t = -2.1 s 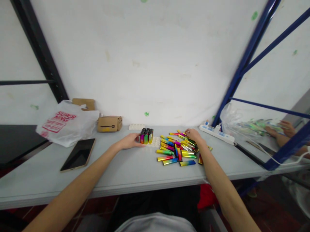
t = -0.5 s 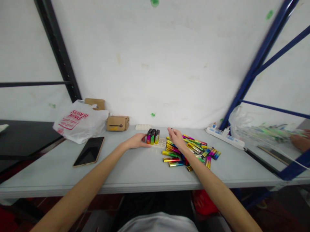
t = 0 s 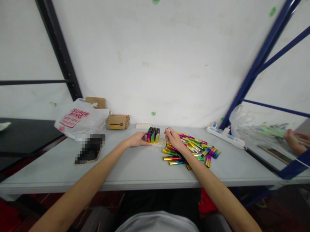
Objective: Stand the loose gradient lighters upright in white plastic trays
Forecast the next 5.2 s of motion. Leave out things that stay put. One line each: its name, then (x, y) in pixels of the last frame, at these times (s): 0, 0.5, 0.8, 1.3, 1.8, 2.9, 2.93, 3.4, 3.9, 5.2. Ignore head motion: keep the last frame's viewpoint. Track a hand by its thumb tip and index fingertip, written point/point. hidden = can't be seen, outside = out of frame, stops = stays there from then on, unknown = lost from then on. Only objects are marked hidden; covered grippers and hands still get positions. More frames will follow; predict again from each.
silver-gold gradient lighter: (169, 133) (159, 137) (158, 138) (156, 139) (156, 139) (155, 138) (155, 138) (154, 138) (154, 141) (156, 141)
magenta-gold gradient lighter: hidden hidden hidden hidden (184, 135) (173, 131) (172, 131) (173, 133) (166, 132) (163, 136)
right hand: (166, 130)/(166, 135) (160, 136)/(162, 140) (156, 139)/(159, 141) (162, 134)/(165, 138) (184, 135)/(185, 137) (168, 128)/(171, 136) (168, 128)/(171, 136) (171, 128)/(171, 136) (164, 132)/(163, 133) (180, 133)/(179, 134)

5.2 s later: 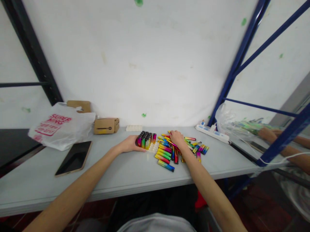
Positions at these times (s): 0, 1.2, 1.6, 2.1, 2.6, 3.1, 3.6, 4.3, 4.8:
magenta-gold gradient lighter: (170, 133) (168, 127) (166, 133) (160, 132) (159, 138) (154, 140) stops
right hand: (171, 133)/(170, 134) (164, 125)/(163, 128) (165, 127)/(164, 135) (162, 128)/(158, 134) (157, 133)/(158, 135) (155, 138)/(156, 138) (155, 141)/(158, 142) (166, 138)/(166, 136) (164, 131)/(163, 131)

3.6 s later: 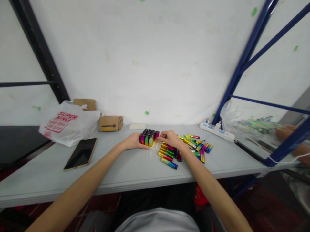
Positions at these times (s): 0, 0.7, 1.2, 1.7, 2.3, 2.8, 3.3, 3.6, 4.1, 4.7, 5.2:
red-gold gradient lighter: hidden (169, 134) (168, 128) (170, 132) (171, 131) (164, 129) (163, 135) (156, 138) stops
right hand: (158, 138)/(161, 140) (169, 135)/(169, 134) (167, 129)/(166, 128) (168, 123)/(168, 132) (171, 125)/(172, 133) (164, 127)/(163, 131) (158, 133)/(162, 134) (154, 139)/(158, 136) (155, 135)/(158, 135) (168, 137)/(170, 136) (169, 137)/(169, 139)

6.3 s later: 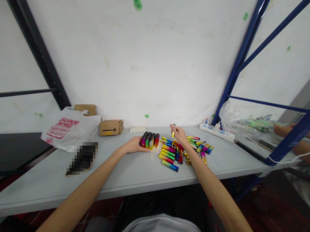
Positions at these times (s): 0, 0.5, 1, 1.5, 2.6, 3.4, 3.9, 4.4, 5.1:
silver-gold gradient lighter: (173, 131) (168, 132) (169, 131) (164, 135) (156, 144) stops
right hand: (170, 125)/(172, 134) (163, 130)/(170, 136) (165, 130)/(168, 135) (164, 130)/(163, 133) (157, 142)/(156, 138) (156, 142)/(155, 140) (165, 143)/(166, 142) (167, 138)/(165, 136) (166, 129)/(164, 130)

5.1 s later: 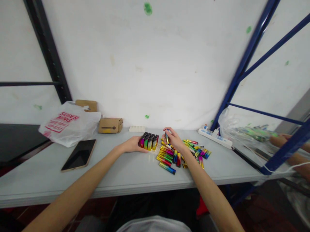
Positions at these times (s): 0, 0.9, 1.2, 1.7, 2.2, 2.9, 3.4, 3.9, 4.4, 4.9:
blue-gold gradient lighter: (167, 137) (169, 133) (163, 137) (156, 143) (154, 146) stops
blue-gold gradient lighter: hidden hidden hidden hidden hidden (169, 140) (169, 133) (170, 133) (172, 133) (162, 137)
right hand: (165, 131)/(163, 132) (165, 131)/(166, 136) (160, 135)/(160, 138) (155, 145)/(156, 140) (158, 138)/(157, 136) (167, 142)/(168, 141) (165, 132)/(165, 133) (165, 131)/(166, 137) (168, 130)/(169, 136) (160, 135)/(161, 139)

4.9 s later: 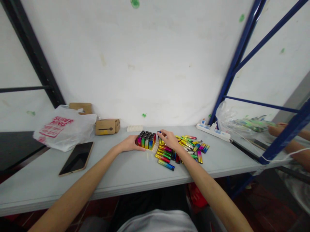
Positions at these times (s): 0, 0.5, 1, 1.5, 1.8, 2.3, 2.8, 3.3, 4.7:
metallic gradient lighter: hidden hidden hidden hidden (165, 139) (165, 138) (166, 132) (163, 130) (157, 139)
right hand: (157, 133)/(159, 137) (159, 133)/(159, 135) (157, 140)/(160, 141) (158, 137)/(160, 140) (163, 139)/(163, 139) (163, 139)/(164, 138) (163, 128)/(166, 133) (161, 129)/(163, 136) (154, 141)/(160, 143)

